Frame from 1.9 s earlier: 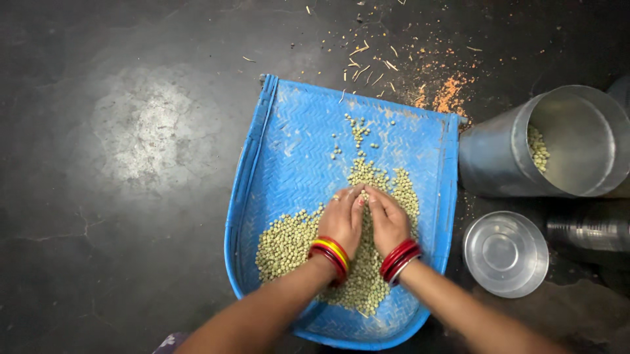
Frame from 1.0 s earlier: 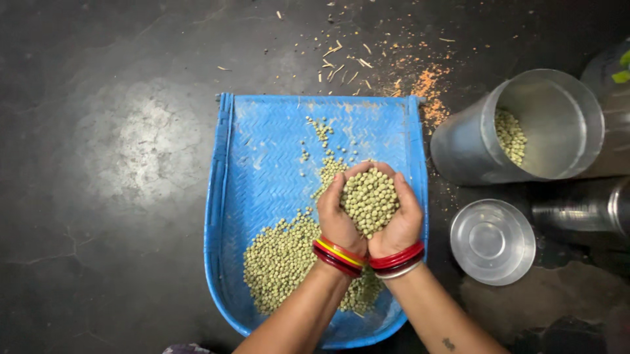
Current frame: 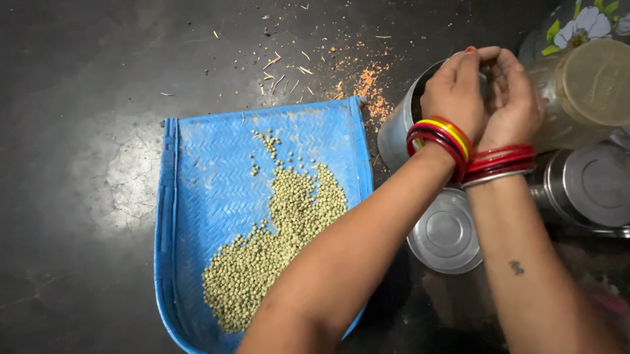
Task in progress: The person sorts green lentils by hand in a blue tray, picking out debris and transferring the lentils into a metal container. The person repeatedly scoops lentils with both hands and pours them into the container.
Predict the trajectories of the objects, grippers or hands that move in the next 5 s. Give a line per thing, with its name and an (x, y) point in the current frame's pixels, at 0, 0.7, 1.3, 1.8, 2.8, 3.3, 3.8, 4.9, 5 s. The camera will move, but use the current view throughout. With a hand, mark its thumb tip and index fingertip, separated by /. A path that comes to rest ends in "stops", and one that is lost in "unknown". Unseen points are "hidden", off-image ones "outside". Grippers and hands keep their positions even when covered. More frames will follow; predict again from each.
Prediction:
green lentils: (276, 241) (295, 246) (303, 248) (302, 234) (291, 224) (297, 222) (304, 209) (495, 96) (509, 89)
left hand: (470, 52)/(487, 50) (266, 268)/(256, 274) (277, 301)/(289, 302) (277, 329)/(281, 331) (250, 204)/(231, 188) (288, 192)/(277, 176) (281, 190)/(300, 180) (469, 53)/(501, 52) (486, 44)/(501, 48)
right hand: (518, 63)/(495, 50) (292, 270)/(287, 274) (307, 313)/(309, 315) (312, 315)/(316, 315) (321, 189)/(328, 170) (308, 188)/(308, 174) (319, 186)/(308, 176) (535, 67)/(501, 62) (545, 53)/(512, 49)

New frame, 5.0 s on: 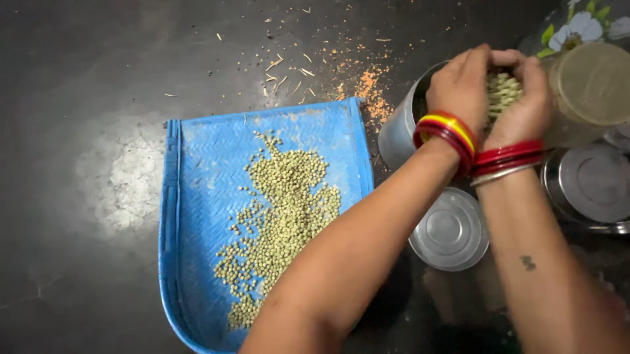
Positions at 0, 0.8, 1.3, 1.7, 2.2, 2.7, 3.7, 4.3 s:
green lentils: (502, 94) (283, 226) (297, 230) (300, 222) (298, 207) (299, 201) (301, 202) (306, 197)
left hand: (479, 49)/(494, 53) (318, 160)/(330, 161) (300, 321)/(307, 332) (303, 263)/(312, 269) (280, 307)/(286, 314) (286, 227)/(295, 230) (295, 166)/(280, 145) (285, 186)/(297, 174)
right hand: (538, 58)/(505, 54) (349, 163)/(339, 162) (322, 329)/(327, 323) (313, 276)/(319, 278) (323, 300)/(325, 304) (299, 236)/(302, 239) (307, 168)/(306, 147) (312, 179)/(303, 173)

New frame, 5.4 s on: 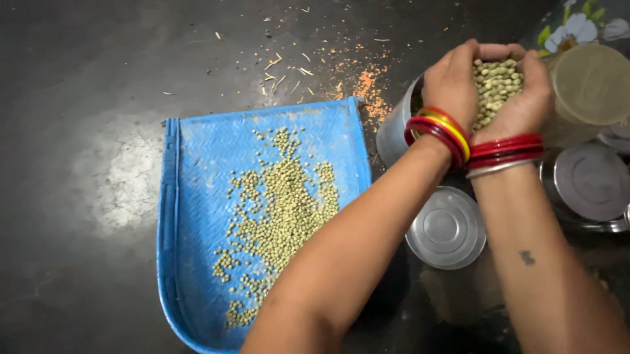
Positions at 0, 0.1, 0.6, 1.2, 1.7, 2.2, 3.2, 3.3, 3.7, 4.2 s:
green lentils: (496, 87) (501, 86) (286, 215) (292, 222) (299, 223) (297, 240) (278, 206) (278, 208) (277, 196) (276, 200)
left hand: (470, 41)/(499, 51) (474, 38)/(494, 49) (388, 107)/(412, 116) (270, 182)/(235, 155) (310, 163)/(304, 130) (301, 253)/(310, 214) (295, 290)/(322, 261) (291, 328)/(323, 304) (312, 244)/(328, 212) (268, 217)/(232, 193)
right hand: (537, 52)/(512, 51) (537, 49)/(507, 52) (446, 111)/(425, 118) (313, 171)/(325, 148) (310, 154)/(318, 128) (310, 198)/(307, 182) (328, 178)/(324, 168) (328, 176)/(325, 168) (323, 181)/(322, 169) (302, 188)/(316, 160)

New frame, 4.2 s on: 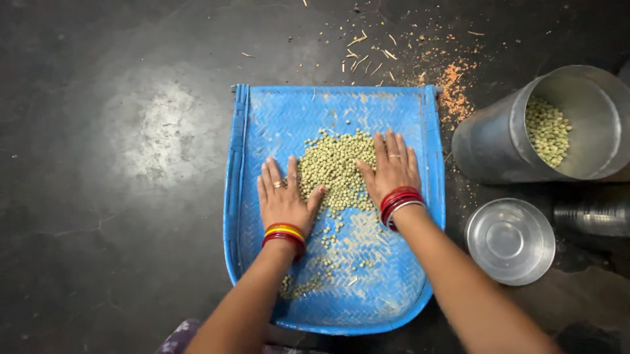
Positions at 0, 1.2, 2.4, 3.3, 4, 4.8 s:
green lentils: (337, 169) (351, 175) outside (354, 185) (358, 205) (355, 200)
left hand: (322, 186)/(289, 155) (324, 159)/(344, 141) outside (317, 142)/(299, 121) (383, 154)/(383, 120) (364, 297)/(396, 275)
right hand: (360, 162)/(379, 134) (372, 158)/(354, 145) outside (408, 137)/(392, 125) (433, 135)/(414, 121) (428, 139)/(410, 126)

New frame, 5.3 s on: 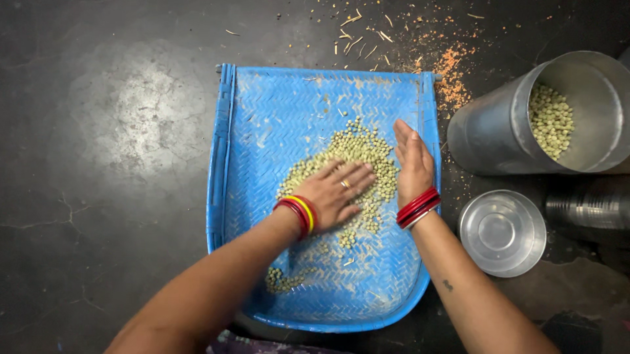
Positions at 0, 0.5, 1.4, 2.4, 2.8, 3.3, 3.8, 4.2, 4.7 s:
green lentils: (345, 172) (322, 165) (339, 154) (341, 157) (341, 156) (343, 156) (332, 154) (332, 154) (336, 158)
left hand: (360, 210)/(373, 174) (385, 242)/(392, 201) (302, 163)/(295, 126) (295, 147)/(277, 114) (292, 145)/(273, 113) (292, 145)/(271, 115) (302, 164)/(263, 139) (329, 149)/(303, 119) (326, 119)/(296, 87)
right hand: (419, 133)/(400, 122) (418, 132)/(400, 121) (325, 227)/(301, 203) (296, 266)/(270, 262) (299, 281)/(274, 282) (300, 254)/(282, 217) (355, 149)/(379, 119) (335, 151)/(341, 118) (340, 124)/(350, 92)

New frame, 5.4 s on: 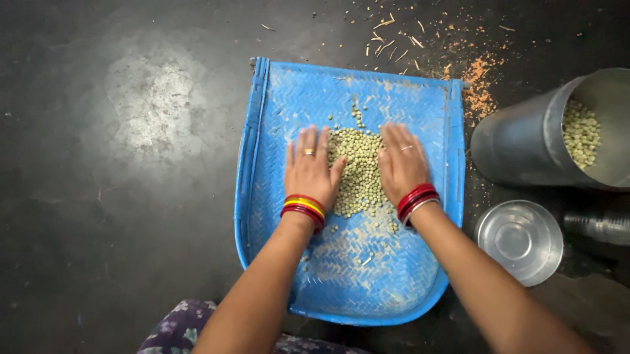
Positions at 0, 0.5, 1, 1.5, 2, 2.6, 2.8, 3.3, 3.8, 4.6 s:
green lentils: (356, 169) (354, 167) (371, 166) (405, 163) (460, 164) outside (424, 165) (424, 165) (364, 192) (367, 157)
left hand: (344, 159)/(322, 129) (357, 149)/(348, 127) (359, 151)/(367, 135) (385, 145)/(394, 122) (396, 126)/(431, 101) outside outside (422, 158)/(422, 116) (363, 284)/(398, 271) (376, 209)/(393, 172)
right hand: (383, 151)/(386, 126) (364, 149)/(359, 133) (384, 156)/(370, 142) (419, 146)/(403, 126) (483, 142)/(471, 122) outside outside (437, 142)/(420, 131) (421, 156)/(399, 148) (414, 158)/(397, 151)

